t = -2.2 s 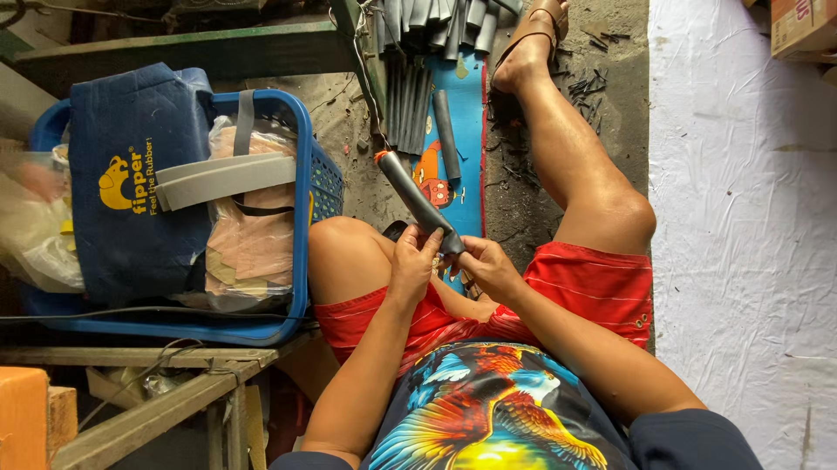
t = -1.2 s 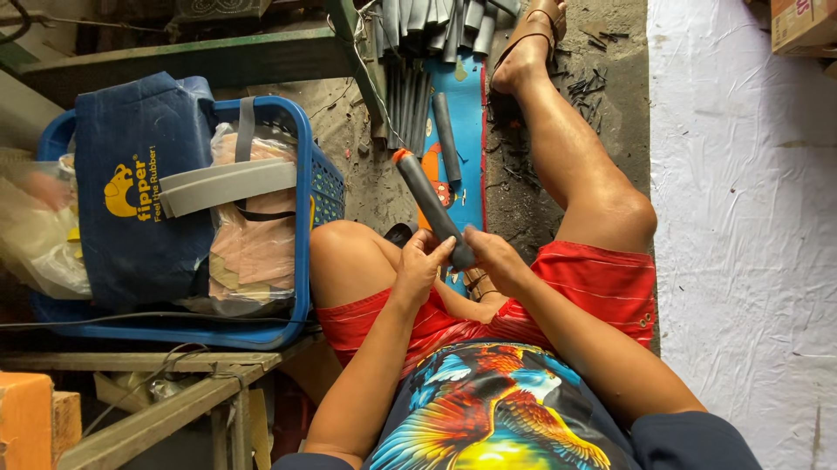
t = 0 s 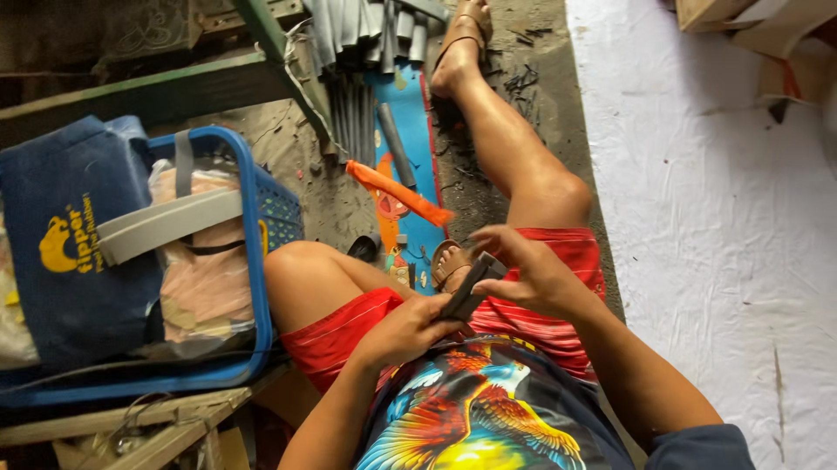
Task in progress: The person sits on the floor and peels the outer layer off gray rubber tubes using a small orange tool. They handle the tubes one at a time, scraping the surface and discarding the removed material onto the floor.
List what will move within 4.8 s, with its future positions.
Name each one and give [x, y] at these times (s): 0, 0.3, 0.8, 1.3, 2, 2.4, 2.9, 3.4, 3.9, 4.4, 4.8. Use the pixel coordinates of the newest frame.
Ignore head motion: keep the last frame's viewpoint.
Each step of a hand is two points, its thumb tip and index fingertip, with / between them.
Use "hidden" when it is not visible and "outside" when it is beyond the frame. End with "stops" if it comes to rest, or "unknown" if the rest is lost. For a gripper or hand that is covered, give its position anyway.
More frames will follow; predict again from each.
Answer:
dark gray rubber tube: [468, 290] [444, 268] [437, 262] [435, 265] [364, 319] [359, 309] [367, 288] [382, 228] [376, 241] [376, 255] [368, 231]
left hand: [464, 325]/[462, 323] [445, 297]/[441, 288] [440, 272]/[439, 262] [444, 276]/[436, 256] [429, 273]/[425, 265] [423, 265]/[421, 277] [434, 262]/[419, 247] [419, 230]/[422, 227] [414, 230]/[415, 233] [429, 243]/[426, 224] [413, 235]/[416, 239]
right hand: [472, 289]/[470, 233] [460, 279]/[462, 244] [456, 257]/[461, 235] [446, 264]/[445, 256] [442, 260]/[434, 268] [436, 278]/[434, 279] [436, 265]/[436, 269] [440, 234]/[436, 240] [431, 240]/[421, 236] [438, 237]/[429, 236] [430, 251]/[426, 247]

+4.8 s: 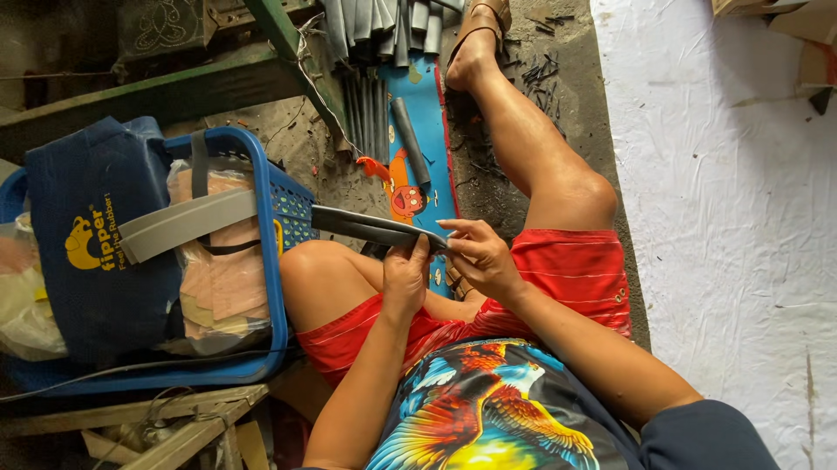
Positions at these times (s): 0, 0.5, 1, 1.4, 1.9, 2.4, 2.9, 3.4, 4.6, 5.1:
dark gray rubber tube: [381, 231] [388, 232] [397, 226] [413, 214] [399, 223] [402, 225] [430, 232] [440, 245] [446, 273] [442, 264]
left hand: [425, 236]/[429, 239] [439, 241]/[438, 245] [429, 236]/[427, 233] [444, 248]/[439, 235] [433, 237]/[433, 235] [416, 232]/[415, 233] [426, 237]/[430, 230] [447, 246]/[447, 242] [437, 245]/[444, 240] [448, 254]/[434, 253]

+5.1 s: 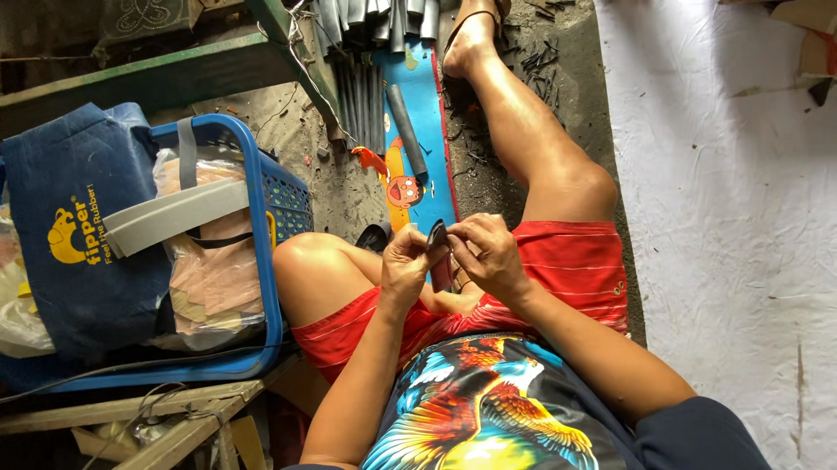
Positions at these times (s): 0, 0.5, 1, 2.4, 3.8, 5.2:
dark gray rubber tube: [439, 257] [441, 269] [447, 251] [458, 236] [412, 232] [379, 234]
left hand: [445, 247]/[431, 245] [436, 243]/[433, 237] [459, 249]/[443, 244] [466, 239]/[468, 239] [415, 220]/[417, 216] [424, 223]/[423, 222]
right hand: [448, 236]/[445, 234] [449, 240]/[441, 241] [460, 241]/[456, 242] [481, 214]/[484, 219] [452, 238]/[443, 230] [444, 243]/[444, 231]

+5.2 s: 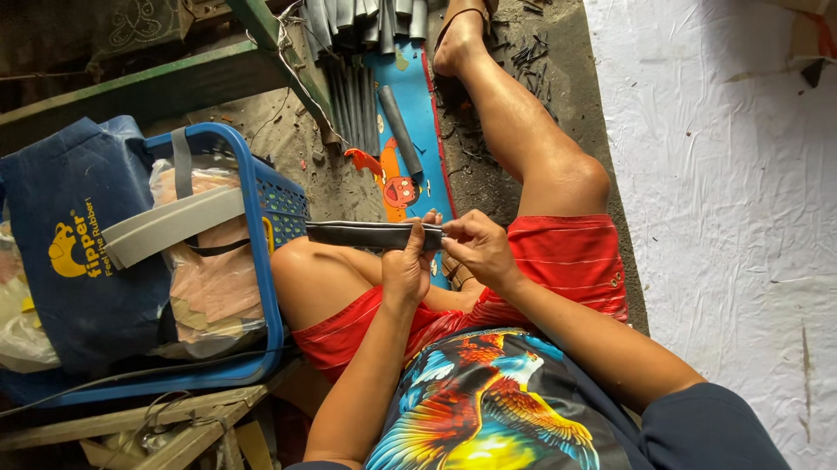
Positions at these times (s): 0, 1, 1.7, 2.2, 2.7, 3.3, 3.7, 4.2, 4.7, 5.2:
dark gray rubber tube: [375, 235] [384, 241] [377, 248] [382, 251] [396, 205] [419, 234] [479, 211] [549, 211] [555, 211] [548, 214]
left hand: [420, 221]/[419, 220] [422, 230]/[421, 227] [441, 242]/[437, 226] [457, 242]/[445, 241] [412, 221]/[414, 223] [415, 229]/[416, 227] [450, 212]/[439, 205] [515, 211]/[497, 193] [503, 214]/[482, 204] [509, 207]/[510, 217]
right hand: [441, 241]/[440, 228] [445, 239]/[439, 230] [442, 245]/[441, 238] [453, 244]/[444, 221] [456, 233]/[452, 225] [441, 260]/[434, 260] [554, 229]/[531, 214] [610, 233]/[593, 212] [513, 262]/[552, 195] [570, 214]/[616, 178]

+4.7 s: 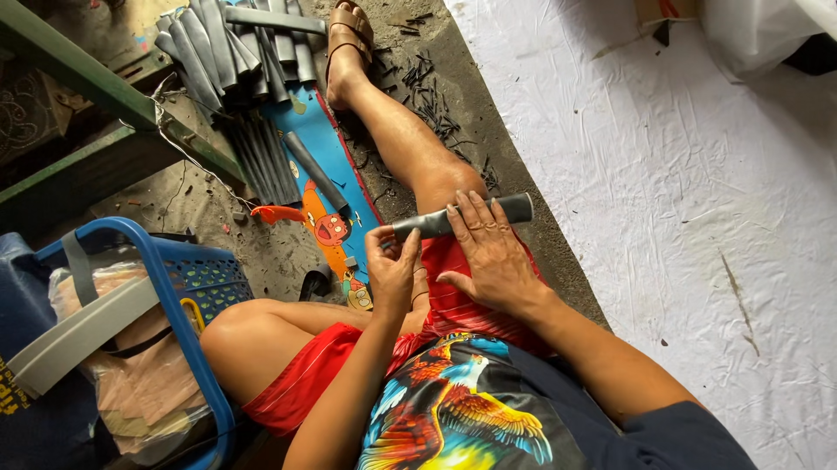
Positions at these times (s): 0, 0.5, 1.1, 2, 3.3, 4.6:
left hand: [414, 234]/[394, 229] [421, 224]/[426, 233] [426, 226]/[417, 234] [416, 231]/[412, 239] [403, 225]/[406, 239] [408, 234]/[393, 231]
right hand: [432, 277]/[448, 207] [475, 217]/[506, 174] [493, 209]/[514, 203] [493, 223]/[501, 222] [521, 191]/[527, 194] [496, 214]/[502, 203]

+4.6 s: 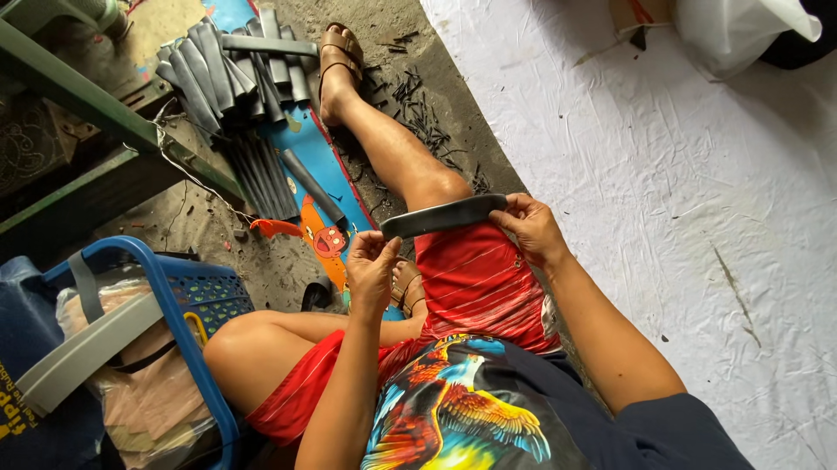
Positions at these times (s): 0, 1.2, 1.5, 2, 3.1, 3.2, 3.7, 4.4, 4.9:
left hand: [401, 239]/[387, 237] [370, 220]/[375, 237] [385, 242]/[388, 254] [384, 227]/[387, 238] [393, 239]/[386, 245] [395, 238]/[385, 244] [394, 230]/[394, 236] [374, 230]/[379, 241] [383, 226]/[386, 234]
right hand: [485, 217]/[491, 205] [506, 185]/[507, 191] [496, 212]/[498, 217] [492, 195]/[498, 192] [483, 216]/[506, 205] [482, 215]/[501, 207] [484, 208]/[488, 207] [503, 202]/[507, 205] [493, 194]/[492, 197]

